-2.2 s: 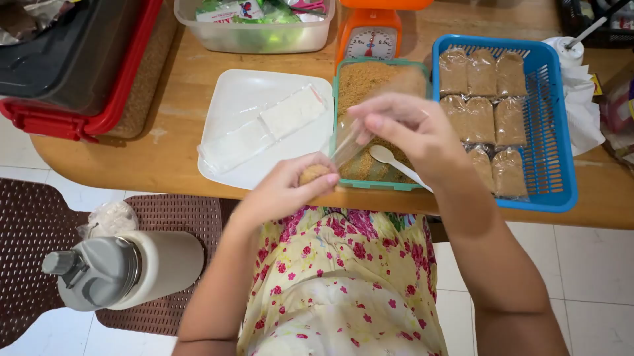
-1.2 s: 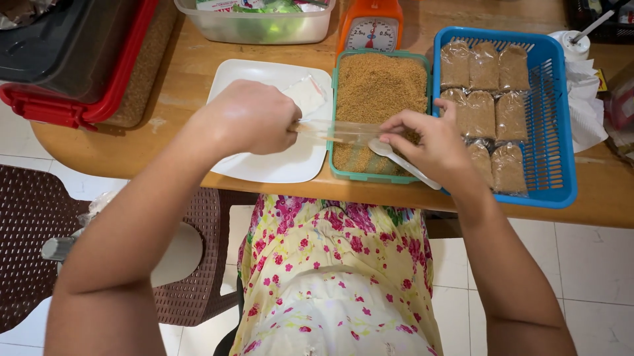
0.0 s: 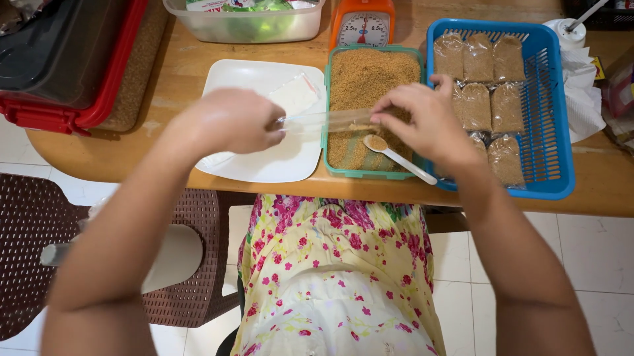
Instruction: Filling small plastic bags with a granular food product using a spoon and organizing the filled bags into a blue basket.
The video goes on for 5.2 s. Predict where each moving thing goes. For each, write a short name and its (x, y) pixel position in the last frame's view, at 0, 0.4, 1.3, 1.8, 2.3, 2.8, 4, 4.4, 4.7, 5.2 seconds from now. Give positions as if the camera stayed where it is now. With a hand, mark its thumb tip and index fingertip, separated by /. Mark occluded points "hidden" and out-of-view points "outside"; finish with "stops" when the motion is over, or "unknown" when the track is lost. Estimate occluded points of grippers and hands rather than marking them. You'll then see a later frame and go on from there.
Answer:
small clear plastic bag of brown sugar: (319, 123) (305, 128) (299, 170) (280, 174) (305, 192) (318, 198) (332, 200) (333, 191) (338, 186) (337, 195)
left hand: (279, 133)/(257, 136) (292, 162)/(292, 167) (299, 203)/(321, 140) (258, 137)/(287, 130) (299, 158)/(323, 130) (308, 157)/(346, 144) (321, 154)/(351, 157) (322, 138)/(351, 141) (323, 133)/(350, 142) (318, 140)/(336, 162)
right hand: (371, 118)/(373, 118) (349, 101)/(352, 89) (301, 126)/(302, 138) (291, 190)/(297, 125) (311, 212)/(313, 209) (326, 217)/(320, 210) (323, 215)/(318, 221) (327, 205)/(320, 201) (329, 187)/(325, 197) (322, 194)/(328, 200)

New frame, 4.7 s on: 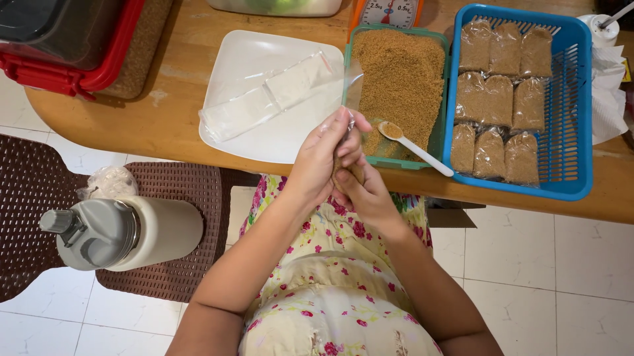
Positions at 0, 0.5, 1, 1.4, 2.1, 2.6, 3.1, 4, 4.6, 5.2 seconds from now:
small clear plastic bag of brown sugar: (353, 170) (350, 179) (361, 135) (372, 168) (377, 160) (337, 164) (346, 179) (350, 178) (354, 183) (364, 182)
left hand: (343, 112)/(370, 125) (339, 119)/(355, 144) (360, 150)/(366, 184) (381, 187)/(399, 179) (390, 193)/(407, 216) (318, 122)/(365, 127) (338, 126)/(377, 117) (341, 132)/(349, 149) (349, 132)/(377, 141) (356, 125)/(376, 143)
right hand: (342, 170)/(336, 181) (333, 177)/(339, 184) (364, 170)/(340, 153) (428, 124)/(388, 120) (378, 71)/(339, 73) (338, 192)/(341, 152) (343, 206)/(335, 189) (345, 197)/(336, 185) (346, 195)/(345, 163) (349, 179)/(350, 175)

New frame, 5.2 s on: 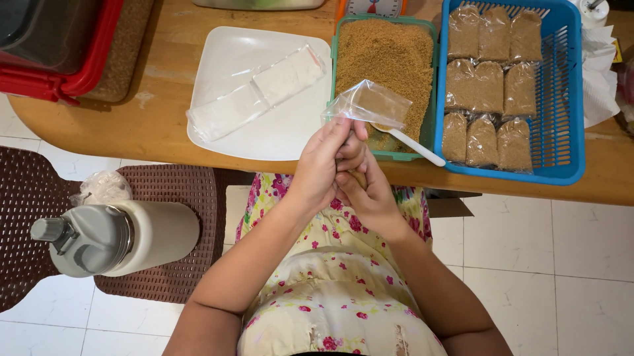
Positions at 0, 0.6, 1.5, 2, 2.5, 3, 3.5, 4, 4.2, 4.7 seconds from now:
small clear plastic bag of brown sugar: (357, 176) (353, 180) (372, 166) (388, 168) (336, 177) (351, 97) (374, 143) (374, 133) (362, 130) (344, 122)
left hand: (345, 118)/(366, 136) (343, 117)/(356, 142) (374, 166)/(386, 179) (384, 197)/(389, 217) (323, 124)/(342, 150) (357, 119)/(373, 146) (362, 95)/(380, 121) (368, 78)/(386, 95) (360, 72)/(375, 98) (338, 62)/(358, 87)
right hand: (341, 173)/(342, 169) (336, 175)/(341, 150) (389, 131)/(374, 142) (385, 100)/(373, 140) (336, 192)/(331, 196) (337, 182)/(343, 182) (359, 164)/(357, 170) (367, 153)/(355, 154) (351, 156)/(336, 154) (331, 153)/(319, 153)

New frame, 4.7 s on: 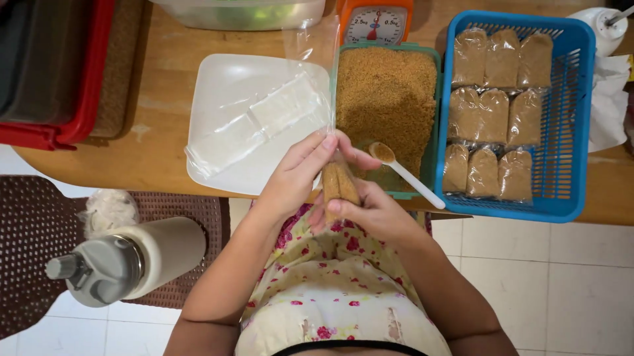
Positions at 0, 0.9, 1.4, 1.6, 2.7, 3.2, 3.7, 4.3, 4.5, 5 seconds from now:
small clear plastic bag of brown sugar: (339, 184) (348, 194) (347, 195) (346, 193) (345, 188) (351, 188) (349, 181) (342, 178) (345, 180) (347, 177)
left hand: (331, 140)/(352, 159) (351, 166)/(376, 147) (356, 154)/(380, 150) (349, 150)/(374, 155) (345, 132)/(357, 148) (344, 127)/(356, 143) (339, 121)/(352, 139) (331, 118)/(343, 136) (332, 120)/(344, 138) (337, 116)/(349, 135)
right hand: (328, 206)/(316, 204) (337, 208)/(324, 194) (346, 204)/(347, 219) (342, 205)/(330, 183) (333, 179)/(335, 203) (334, 172)/(339, 202) (330, 174)/(338, 201) (324, 174)/(335, 199) (325, 174)/(335, 201) (329, 170)/(340, 196)

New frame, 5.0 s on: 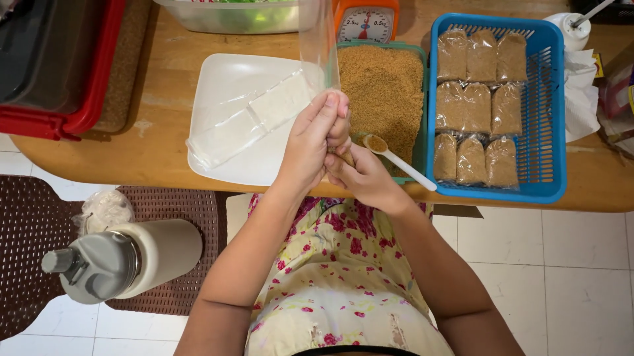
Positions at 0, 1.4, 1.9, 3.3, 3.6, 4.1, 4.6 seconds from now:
small clear plastic bag of brown sugar: (345, 157) (342, 156) (344, 151) (354, 167) (341, 196) (329, 165) (324, 159)
left hand: (335, 95)/(346, 114) (332, 94)/(344, 112) (333, 89)/(344, 107) (352, 178)/(370, 194) (331, 172)/(348, 188) (315, 134)/(335, 149) (301, 118)/(315, 131)
right hand: (328, 154)/(338, 179) (324, 153)/(334, 176) (327, 148)/(337, 176) (377, 108)/(348, 131) (356, 103)/(324, 89) (337, 173)/(328, 169) (340, 178)/(331, 176)

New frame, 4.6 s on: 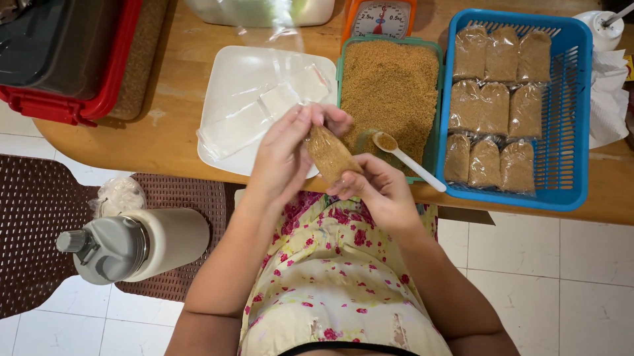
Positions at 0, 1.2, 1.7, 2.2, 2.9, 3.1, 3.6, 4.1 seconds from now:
small clear plastic bag of brown sugar: (330, 153) (360, 163) (367, 174) (339, 131) (348, 174) (359, 172) (365, 160) (343, 152)
left hand: (309, 110)/(322, 124) (364, 131)/(388, 145) (355, 125)/(376, 143) (319, 140)/(333, 156) (329, 168)/(342, 170) (333, 173)/(337, 189) (348, 115)/(356, 108) (333, 135)/(344, 126)
right hand: (346, 174)/(337, 172) (351, 171)/(343, 190) (352, 174)/(350, 187) (335, 199)/(342, 166) (370, 181)/(383, 180) (402, 161)/(410, 159) (346, 166)/(325, 186) (346, 164)/(339, 185)

